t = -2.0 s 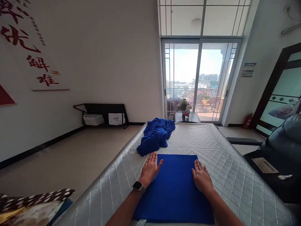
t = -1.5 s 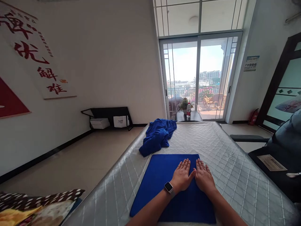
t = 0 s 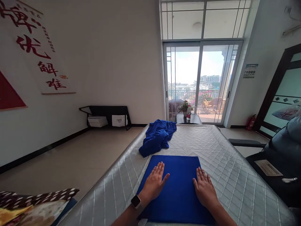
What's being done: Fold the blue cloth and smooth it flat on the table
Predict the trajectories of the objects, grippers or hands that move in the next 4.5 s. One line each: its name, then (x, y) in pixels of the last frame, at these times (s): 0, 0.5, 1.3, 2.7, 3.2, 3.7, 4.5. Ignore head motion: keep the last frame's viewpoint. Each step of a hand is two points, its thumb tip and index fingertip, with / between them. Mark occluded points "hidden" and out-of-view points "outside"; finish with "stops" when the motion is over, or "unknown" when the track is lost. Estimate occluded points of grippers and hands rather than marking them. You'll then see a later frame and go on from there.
left hand: (169, 176)/(166, 164) (194, 185)/(192, 171) (159, 183)/(157, 169) unknown

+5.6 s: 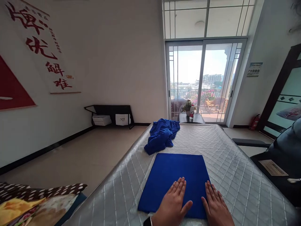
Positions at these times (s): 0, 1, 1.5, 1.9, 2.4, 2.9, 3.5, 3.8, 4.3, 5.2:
left hand: (189, 202)/(187, 181) (158, 202)/(153, 182) (157, 199)/(153, 182) (201, 187)/(199, 171) (175, 174)/(172, 163) (160, 168)/(157, 161) (153, 163)/(156, 160) (157, 161)/(160, 157) (204, 163)/(202, 157) (167, 159)/(164, 154)
right hand: (203, 200)/(205, 186) (202, 201)/(204, 187) (199, 174)/(201, 164) (201, 177)/(199, 168) (199, 175)/(201, 166) (200, 175)/(200, 166) (197, 161)/(198, 155) (198, 163)/(199, 156) stops

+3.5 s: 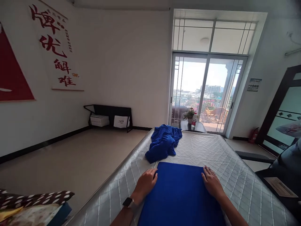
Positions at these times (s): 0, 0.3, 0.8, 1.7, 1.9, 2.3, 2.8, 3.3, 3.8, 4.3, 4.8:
left hand: (157, 173)/(159, 170) (161, 172)/(164, 167) (211, 177)/(208, 169) (171, 170)/(166, 163) (171, 169)/(166, 163) (171, 170)/(166, 163) (182, 174)/(177, 164) (204, 180)/(198, 170) (170, 171)/(164, 163) stops
right hand: (203, 174)/(204, 167) (203, 176)/(204, 168) (206, 179)/(204, 169) (204, 177)/(205, 168) (204, 177)/(205, 168) (205, 181)/(206, 172) unknown

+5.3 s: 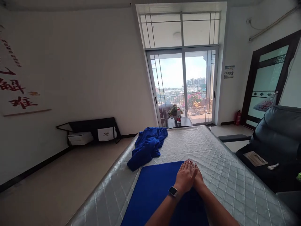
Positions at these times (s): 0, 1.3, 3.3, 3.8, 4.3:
flat blue cloth with white tag: (166, 191) (166, 191) hidden hidden (189, 205)
left hand: (195, 171)/(190, 162) (148, 176)/(142, 170) unknown
right hand: (186, 172)/(186, 162) (185, 181)/(186, 171) unknown

